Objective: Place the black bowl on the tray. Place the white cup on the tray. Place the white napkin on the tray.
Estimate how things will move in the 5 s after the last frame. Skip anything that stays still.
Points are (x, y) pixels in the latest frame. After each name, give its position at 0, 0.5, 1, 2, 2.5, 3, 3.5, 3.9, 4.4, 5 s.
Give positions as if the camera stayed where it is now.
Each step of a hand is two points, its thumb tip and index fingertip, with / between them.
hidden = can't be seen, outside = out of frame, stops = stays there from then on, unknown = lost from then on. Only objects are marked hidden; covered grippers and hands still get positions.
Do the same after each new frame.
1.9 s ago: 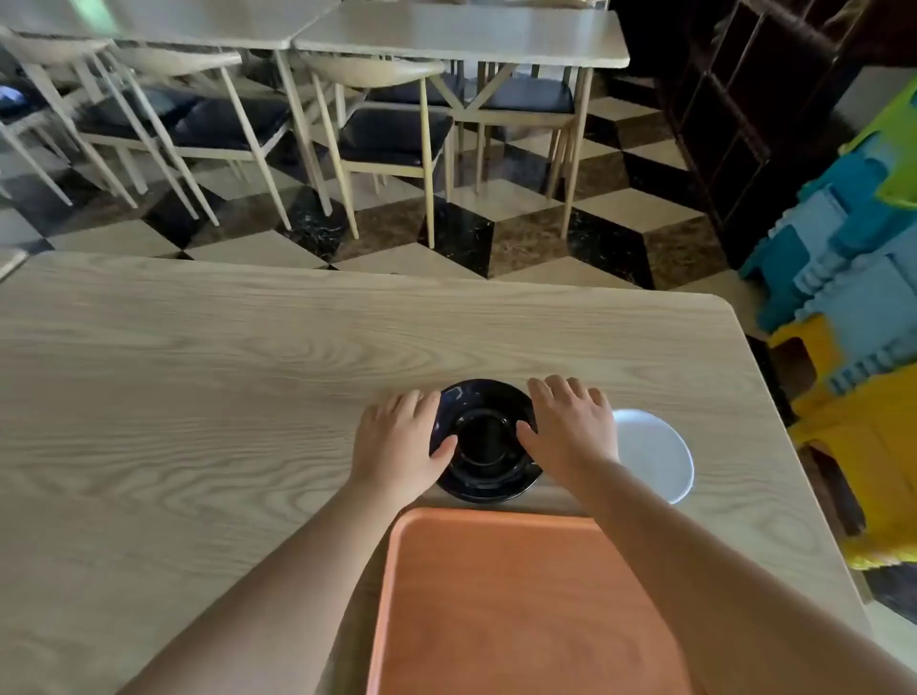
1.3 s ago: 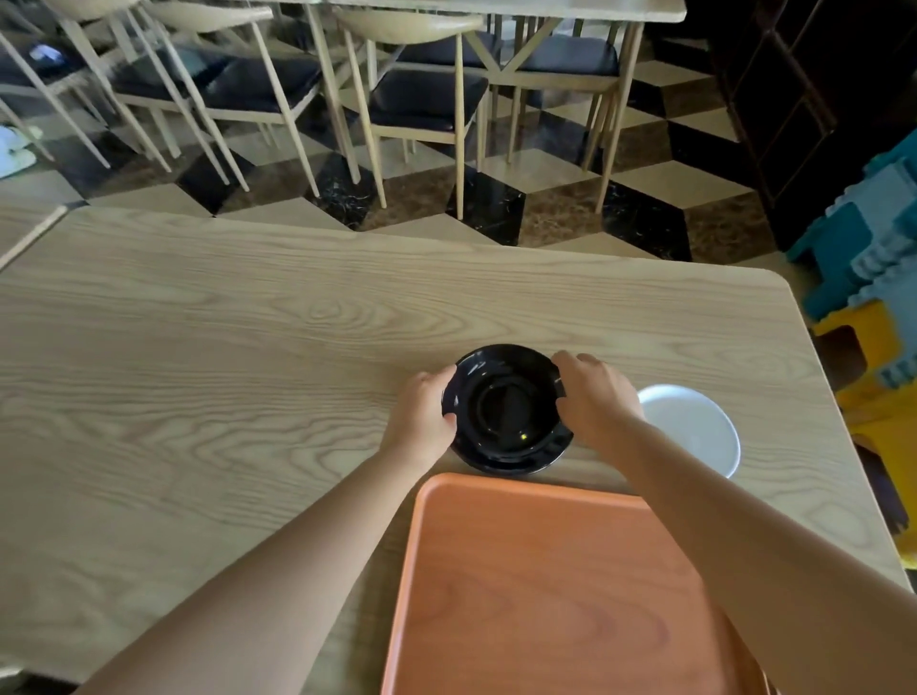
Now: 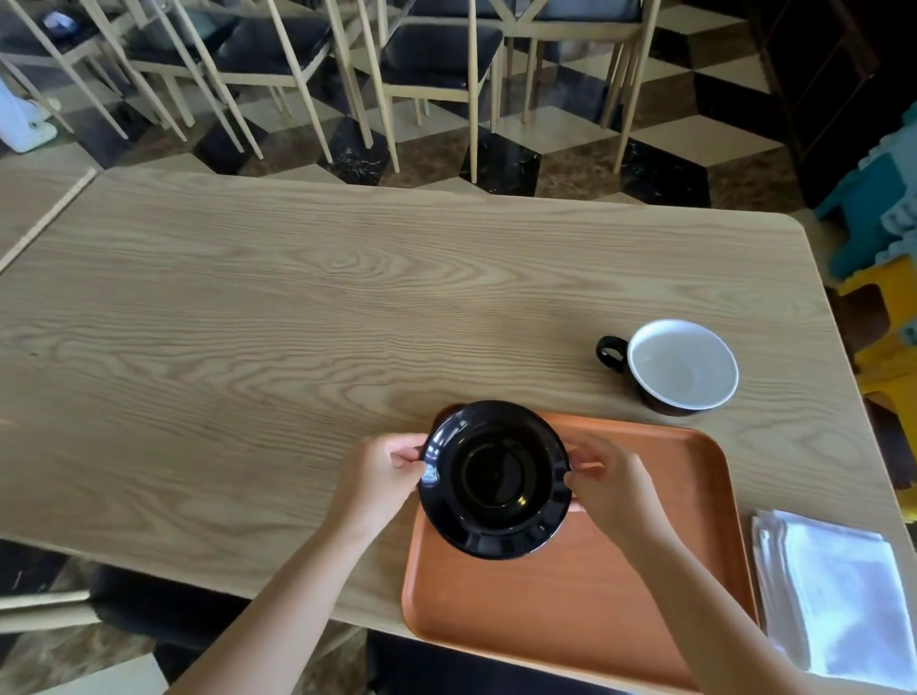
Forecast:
white cup with black handle: (681, 368) (681, 368) (681, 368) (715, 431) (691, 457) stops
folded white napkin: (834, 598) (834, 598) (834, 598) (834, 598) (834, 598) (834, 598) (834, 598) (831, 593) (872, 628) (684, 599)
left hand: (423, 465)/(440, 434) (427, 440)/(429, 423) (623, 408)/(639, 341) (655, 457)/(645, 426) (636, 479)/(629, 452) (629, 498)/(641, 439) outside/(816, 617) outside/(782, 628) (843, 677)/(760, 561) (647, 668)/(653, 581)
right hand: (571, 485)/(541, 439) (571, 474)/(552, 448) (692, 424)/(693, 377) (750, 495)/(754, 473) (726, 520)/(730, 497) (740, 519)/(724, 488) (832, 644)/(865, 573) (864, 636)/(860, 587) (916, 671)/outside (726, 661)/(712, 598)

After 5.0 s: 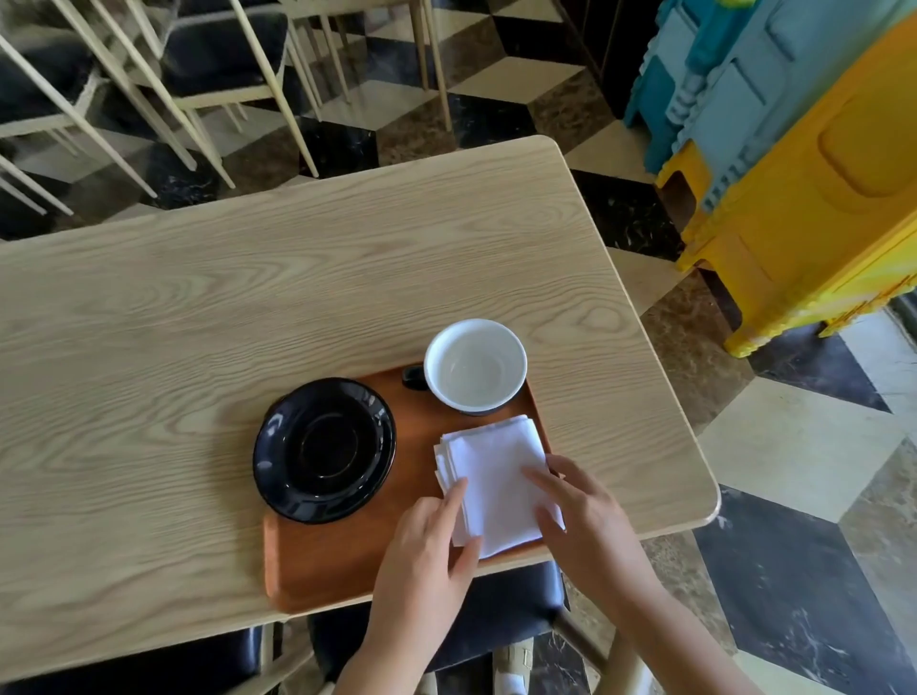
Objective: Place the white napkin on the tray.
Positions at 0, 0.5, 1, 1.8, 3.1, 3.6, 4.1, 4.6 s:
white cup with black handle: (474, 367) (474, 367) (474, 367) (474, 367) (474, 367) (476, 365) (447, 388) (447, 388)
left hand: (484, 549)/(470, 479) (480, 548)/(480, 498) (467, 552)/(467, 494) (299, 595)/(305, 534) (418, 393)/(404, 343) (433, 367)/(430, 338) (401, 395)/(397, 362) (471, 507)/(479, 467)
right hand: (540, 516)/(519, 473) (540, 514)/(529, 474) (518, 509)/(519, 480) (383, 536)/(378, 497) (485, 384)/(498, 344) (522, 366)/(513, 335) (494, 380)/(477, 344) (516, 472)/(504, 433)

